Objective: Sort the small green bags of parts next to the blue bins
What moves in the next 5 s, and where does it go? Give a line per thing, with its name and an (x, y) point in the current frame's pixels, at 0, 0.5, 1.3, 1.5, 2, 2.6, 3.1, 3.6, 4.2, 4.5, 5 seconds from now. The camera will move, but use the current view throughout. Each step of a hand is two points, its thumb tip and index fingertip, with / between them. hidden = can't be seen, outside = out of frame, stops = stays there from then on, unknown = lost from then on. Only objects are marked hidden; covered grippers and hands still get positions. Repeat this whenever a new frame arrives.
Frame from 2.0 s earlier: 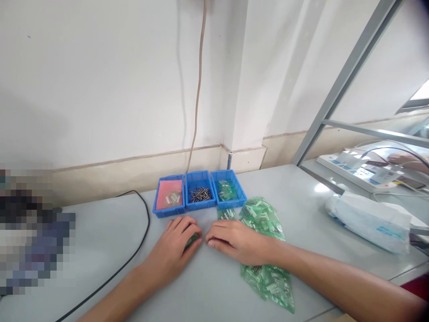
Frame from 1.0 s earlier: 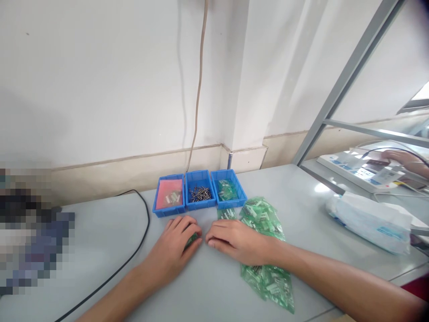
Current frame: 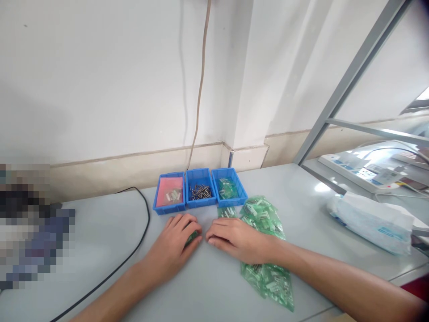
left hand: (199, 235)/(202, 236) (198, 235)/(201, 236) (199, 236)/(201, 235) (198, 236)/(200, 236) (197, 233)/(199, 231) (202, 237)/(196, 227) (201, 237)/(198, 230) (200, 236)/(198, 232) (198, 235)/(200, 234) (197, 231)/(197, 231) (191, 227)/(199, 220)
right hand: (210, 240)/(206, 244) (210, 241)/(207, 244) (212, 240)/(207, 244) (212, 232)/(206, 238) (219, 214)/(210, 214) (217, 214)/(213, 220) (217, 213)/(213, 211) (221, 204)/(214, 211) (218, 214)/(215, 214) (222, 202)/(220, 209) (226, 204)/(215, 206)

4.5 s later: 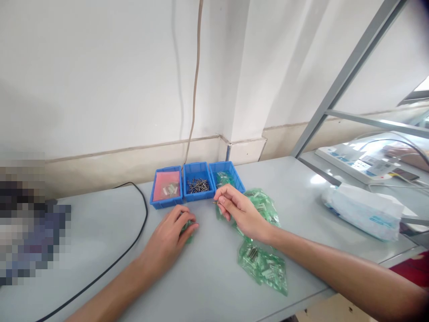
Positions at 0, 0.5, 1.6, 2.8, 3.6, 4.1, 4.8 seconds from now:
small green bag of parts: (188, 229) hidden (202, 225) (201, 224) (202, 218) (203, 225) (203, 225)
left hand: (194, 224)/(195, 224) (188, 221)/(197, 213) (191, 228)/(204, 216) (192, 222)/(189, 234) (189, 225)/(198, 213) (193, 224)/(198, 222) (194, 222)/(188, 234)
right hand: (219, 195)/(217, 202) (223, 197)/(213, 199) (212, 220)/(208, 214) (211, 224)/(208, 222) (219, 217)/(209, 221) (217, 221)/(208, 221) (218, 218)/(209, 222)

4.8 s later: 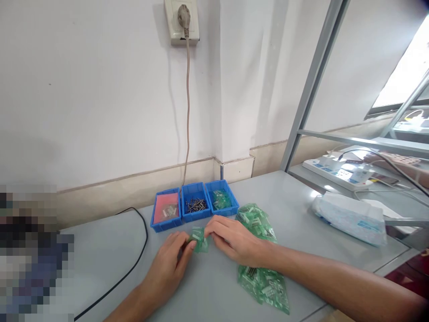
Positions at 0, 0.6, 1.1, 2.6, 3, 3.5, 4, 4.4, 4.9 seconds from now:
left hand: (193, 241)/(188, 254) (194, 245)/(190, 254) (193, 248)/(195, 234) (192, 241)/(189, 254) (193, 246)/(198, 231) (192, 245)/(197, 232) (192, 247)/(198, 227) (198, 251)/(201, 244) (196, 251)/(199, 235)
right hand: (215, 234)/(207, 239) (210, 232)/(208, 234) (211, 228)/(211, 225) (213, 236)/(204, 242) (213, 232)/(207, 237) (210, 233)/(208, 234) (214, 229)/(206, 232) (210, 241)/(208, 244) (212, 230)/(207, 236)

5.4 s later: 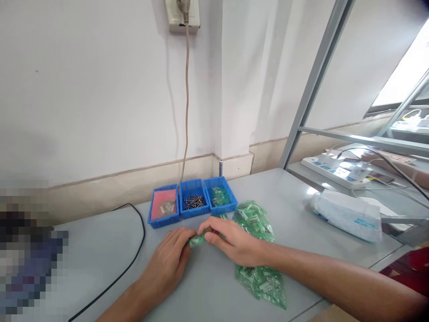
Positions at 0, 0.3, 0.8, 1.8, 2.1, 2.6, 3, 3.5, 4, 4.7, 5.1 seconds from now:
left hand: (188, 243)/(198, 238) (190, 243)/(195, 245) (192, 243)/(190, 250) (192, 249)/(193, 222) (192, 249)/(194, 222) (192, 247)/(196, 224) (191, 247)/(199, 241) (194, 244)/(195, 244) (190, 243)/(196, 226) (190, 241)/(193, 246) (188, 240)/(186, 257)
right hand: (206, 235)/(200, 236) (206, 236)/(201, 238) (213, 232)/(204, 236) (208, 235)/(204, 235) (207, 236)/(204, 237) (207, 238)/(204, 239) (206, 239)/(202, 237) (206, 234)/(207, 237) (208, 231)/(213, 238) (208, 231)/(204, 235) (211, 233)/(206, 234)

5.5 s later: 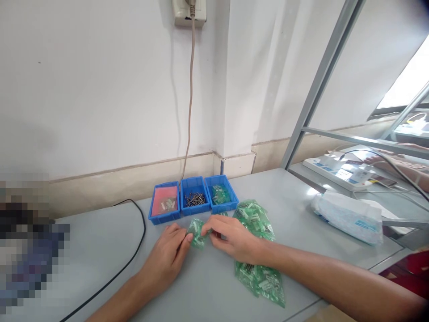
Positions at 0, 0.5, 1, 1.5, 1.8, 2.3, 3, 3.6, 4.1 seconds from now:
small green bag of parts: (197, 233) (198, 234) (206, 221) (212, 193) (219, 192) stops
pile of green bags of parts: (258, 250) (258, 250) (258, 250) (258, 250) (258, 250) (258, 250) (245, 234) (233, 251) (219, 243)
left hand: (191, 236)/(187, 252) (196, 243)/(194, 254) (195, 242)/(193, 252) (195, 243)/(194, 253) (196, 243)/(195, 253) (197, 245)/(196, 253) (195, 241)/(194, 250) (201, 247)/(210, 234) (197, 240)/(203, 233)
right hand: (213, 234)/(203, 237) (211, 234)/(207, 237) (213, 219)/(210, 216) (217, 208)/(209, 199) (217, 202)/(217, 197) (215, 209)/(212, 196) (244, 269)/(233, 215) (234, 297)/(215, 249) (211, 259)/(202, 237)

